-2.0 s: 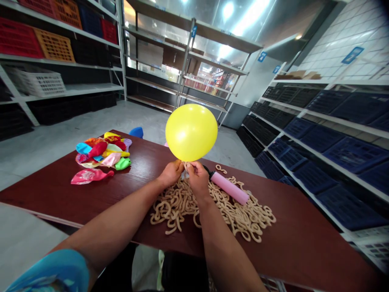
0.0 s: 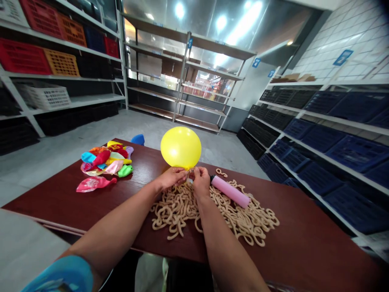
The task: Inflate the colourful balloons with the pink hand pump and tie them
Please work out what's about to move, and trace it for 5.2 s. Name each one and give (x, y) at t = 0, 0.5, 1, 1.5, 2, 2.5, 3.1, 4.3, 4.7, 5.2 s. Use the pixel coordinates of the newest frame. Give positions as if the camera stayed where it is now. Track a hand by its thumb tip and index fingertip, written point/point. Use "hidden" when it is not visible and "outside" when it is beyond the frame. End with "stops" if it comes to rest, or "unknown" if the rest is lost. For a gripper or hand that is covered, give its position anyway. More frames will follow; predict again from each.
yellow balloon: (181, 148) (194, 145) (198, 139) hidden hidden hidden hidden hidden hidden hidden
pink-red Happy Birthday balloon: (94, 184) (94, 184) (94, 184) (94, 184) (130, 191) (185, 169) (182, 171) (156, 164) (152, 162) (150, 160)
pink hand pump: (229, 191) (229, 191) (229, 191) (229, 191) (229, 191) (229, 191) (229, 191) (201, 186) (196, 182) (185, 174)
left hand: (189, 171)/(184, 178) (187, 155)/(187, 159) (180, 161)/(179, 158) (111, 174)/(112, 175) (137, 179)/(137, 180) (182, 168)/(179, 165) (179, 162)/(186, 167) (161, 157)/(163, 155) (165, 158)/(165, 156) (159, 154)/(157, 153)
right hand: (196, 167)/(196, 169) (195, 167)/(195, 167) (194, 169)/(195, 167) (194, 169)/(194, 166) (183, 172)/(183, 165) (188, 169)/(187, 169) (181, 174)/(181, 172) (214, 199)/(213, 187) (208, 195)/(207, 183) (193, 185)/(194, 173)

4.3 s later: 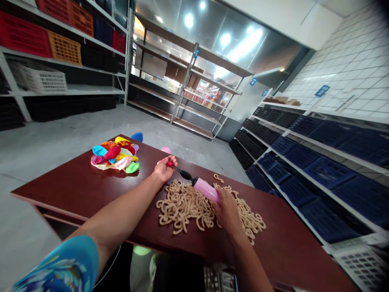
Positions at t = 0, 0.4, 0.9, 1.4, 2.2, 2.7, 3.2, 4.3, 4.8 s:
pink-red Happy Birthday balloon: (169, 164) (165, 162) (166, 159) (164, 161) (179, 105) (220, 131) (210, 83) (206, 89) (215, 130)
pink hand pump: (204, 188) (199, 184) (189, 175) (188, 176) (203, 170) (205, 171) (208, 170) (207, 171) (203, 171)
left hand: (168, 158)/(171, 156) (172, 159)/(172, 157) (167, 154)/(167, 154) (165, 151)/(169, 150) (179, 102)/(177, 119) (204, 127)/(199, 143) (204, 97)/(193, 115) (200, 102)/(188, 119) (203, 132)/(195, 146)
right hand: (215, 201)/(215, 190) (210, 197)/(210, 186) (196, 187)/(198, 175) (193, 186)/(198, 179) (197, 180)/(202, 173) (197, 180)/(202, 175) (199, 179)/(203, 173) (197, 180)/(202, 175) (196, 181)/(201, 176)

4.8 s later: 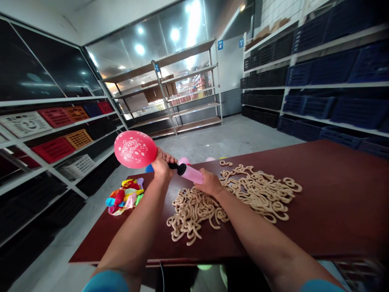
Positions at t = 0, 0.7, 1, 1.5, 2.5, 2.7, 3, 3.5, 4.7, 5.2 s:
pink-red Happy Birthday balloon: (136, 150) (130, 148) (127, 145) (112, 141) (126, 148) (134, 152) (90, 130) (137, 147) (109, 136) (119, 137)
left hand: (159, 145)/(163, 160) (156, 143)/(159, 158) (155, 142)/(156, 156) (147, 139)/(147, 152) (157, 144)/(158, 157) (163, 148)/(165, 160) (137, 132)/(137, 145) (166, 147)/(167, 159) (150, 138)/(150, 151) (155, 139)/(157, 152)

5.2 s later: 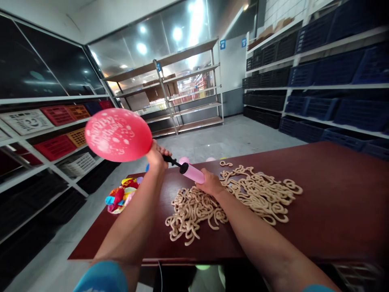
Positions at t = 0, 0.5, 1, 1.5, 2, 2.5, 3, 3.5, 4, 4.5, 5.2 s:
pink-red Happy Birthday balloon: (119, 135) (84, 125) (131, 144) (73, 125) (132, 144) (59, 114) (123, 145) (68, 130) (118, 141) (81, 134) (67, 123)
left hand: (155, 138)/(157, 151) (138, 131)/(138, 145) (162, 145)/(164, 157) (131, 130)/(132, 143) (165, 144)/(168, 157) (127, 124)/(130, 139) (158, 146)/(162, 158) (129, 132)/(133, 145) (154, 144)/(158, 156) (133, 135)/(138, 148) (131, 132)/(132, 144)

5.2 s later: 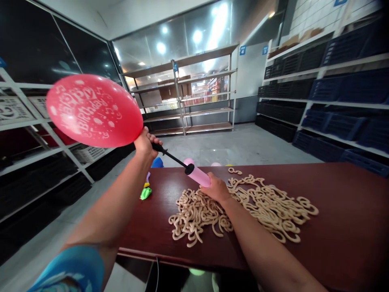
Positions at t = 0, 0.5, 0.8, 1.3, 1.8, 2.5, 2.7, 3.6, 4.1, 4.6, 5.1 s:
pink-red Happy Birthday balloon: (95, 111) (141, 138) (108, 122) (132, 135) (87, 109) (125, 126) (83, 109) (127, 167) (146, 161) (176, 154) (200, 154)
pink hand pump: (197, 174) (198, 176) (197, 175) (196, 176) (196, 175) (196, 175) (196, 175) (211, 194) (248, 200) (240, 201) (240, 201)
left hand: (149, 127)/(148, 138) (175, 145)/(175, 157) (156, 133)/(156, 145) (168, 144)/(169, 155) (147, 127)/(146, 138) (165, 141)/(165, 152) (146, 128)/(146, 140) (168, 164)/(171, 173) (172, 172)/(171, 179) (183, 182)/(177, 179) unknown
right hand: (202, 186)/(206, 179) (203, 188)/(207, 180) (203, 187)/(206, 178) (203, 188)/(206, 180) (202, 186)/(206, 179) (202, 186)/(205, 179) (202, 186)/(206, 178) (186, 191)/(184, 178) (226, 188)/(227, 182) (176, 189)/(177, 181) (186, 181)/(182, 182)

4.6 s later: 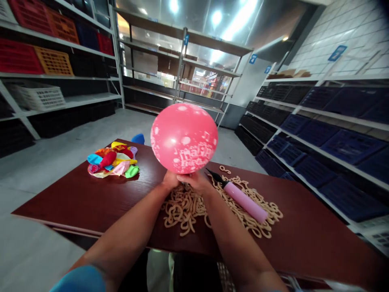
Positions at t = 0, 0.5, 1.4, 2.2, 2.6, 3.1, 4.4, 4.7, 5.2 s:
pink-red Happy Birthday balloon: (184, 138) (213, 145) hidden (176, 141) (194, 137) (192, 144) (205, 148) (189, 140) (218, 153)
beige cord piece: hidden hidden hidden (190, 170) (190, 170) (194, 166) (169, 156) (179, 161) (184, 163)
right hand: (178, 176)/(176, 166) (191, 169)/(182, 169) unknown

